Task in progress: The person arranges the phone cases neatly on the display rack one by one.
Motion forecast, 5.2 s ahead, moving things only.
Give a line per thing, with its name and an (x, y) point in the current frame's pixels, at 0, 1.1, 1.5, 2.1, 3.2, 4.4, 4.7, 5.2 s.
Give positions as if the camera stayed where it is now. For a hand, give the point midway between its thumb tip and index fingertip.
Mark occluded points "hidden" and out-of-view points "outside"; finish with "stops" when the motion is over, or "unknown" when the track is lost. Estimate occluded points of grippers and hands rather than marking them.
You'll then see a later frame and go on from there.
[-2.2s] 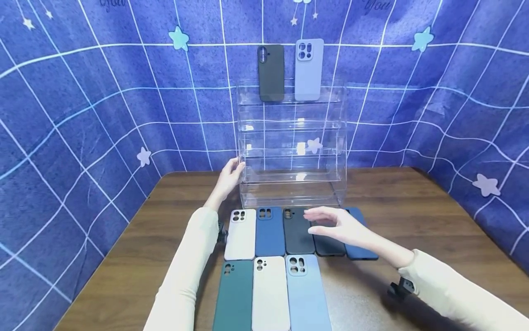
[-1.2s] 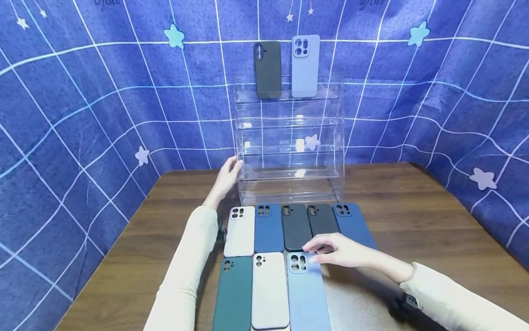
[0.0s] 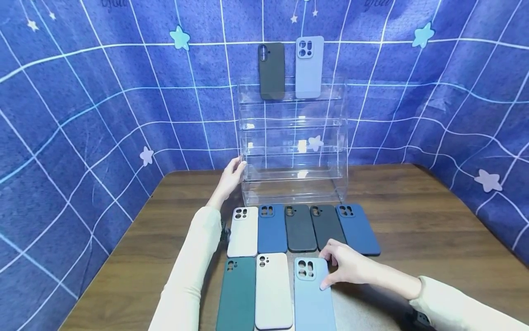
light blue phone case: (314, 297) (321, 267) (322, 263) (321, 243) (324, 152) (322, 89) (321, 85) (317, 94)
left hand: (239, 160) (238, 160) (238, 160) (239, 166) (239, 168) stops
right hand: (315, 275) (319, 235) (319, 232) (321, 212) (332, 122) (331, 62) (331, 60) (326, 70)

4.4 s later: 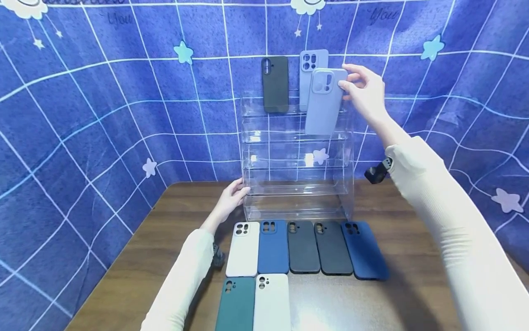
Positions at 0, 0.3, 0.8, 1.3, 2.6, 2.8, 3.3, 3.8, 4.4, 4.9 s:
light blue phone case: (326, 102) (325, 98) (321, 106) (316, 109) stops
right hand: (335, 75) (335, 73) (330, 82) (329, 91) (337, 126) (338, 134) (333, 156) (316, 182) (297, 216) (285, 241)

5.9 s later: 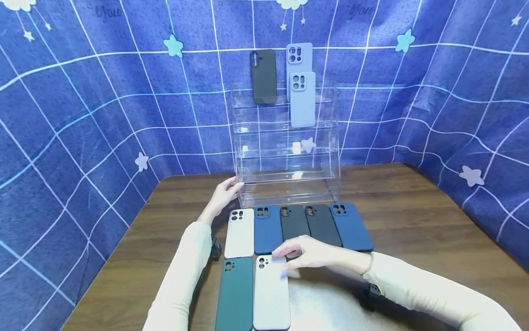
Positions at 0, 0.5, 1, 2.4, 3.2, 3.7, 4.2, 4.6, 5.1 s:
pale pink dual-camera phone case: (271, 291) (272, 294) (273, 293) (279, 275) (280, 249) (282, 207) (287, 174) (284, 150) (287, 123)
right hand: (272, 261) (273, 262) (273, 271) (278, 244) (279, 222) (285, 181) (291, 147) (290, 125) (294, 99)

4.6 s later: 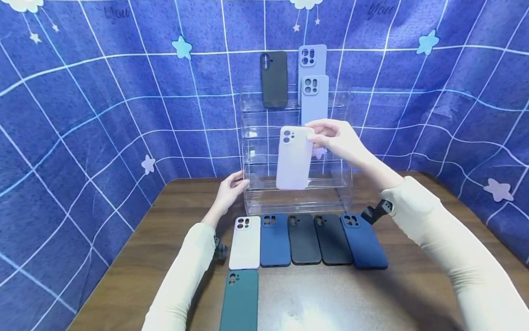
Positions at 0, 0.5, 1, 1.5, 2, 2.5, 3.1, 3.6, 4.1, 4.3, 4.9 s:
pale pink dual-camera phone case: (295, 158) (299, 129) (290, 110) (285, 98) (277, 108) stops
right hand: (302, 131) (307, 103) (297, 85) (292, 76) (281, 85) (284, 90) (291, 104) (302, 122) (322, 132) (328, 138) (347, 159)

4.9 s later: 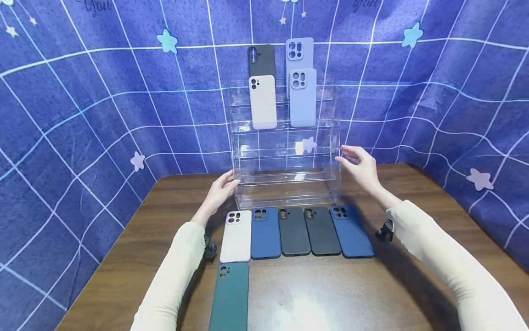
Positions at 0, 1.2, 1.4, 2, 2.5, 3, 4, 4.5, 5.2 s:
dark green phone case: (230, 301) (230, 301) (230, 301) (230, 301) (230, 301) (230, 301) (231, 305) (234, 306) (241, 281)
left hand: (230, 175) (231, 179) (231, 180) (226, 194) (218, 227) (218, 257) (219, 276) (223, 273) (235, 244)
right hand: (334, 153) (330, 174) stops

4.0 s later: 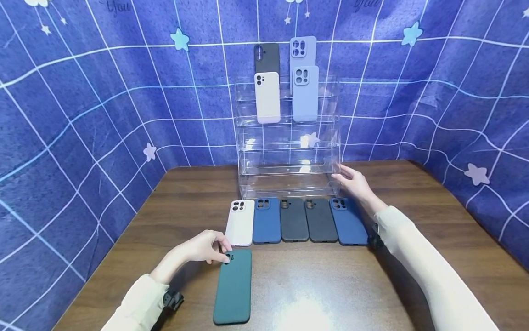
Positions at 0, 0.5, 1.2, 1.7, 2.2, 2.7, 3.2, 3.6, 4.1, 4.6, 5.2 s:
dark green phone case: (234, 285) (236, 286) (243, 264) (254, 246) (257, 252) (258, 242) (274, 228) (280, 214) (290, 182) (291, 156) (292, 134)
left hand: (223, 258) (227, 255) (238, 229) (245, 214) (252, 220) (254, 210) (261, 202) (265, 190) (274, 160) (276, 133) (276, 113)

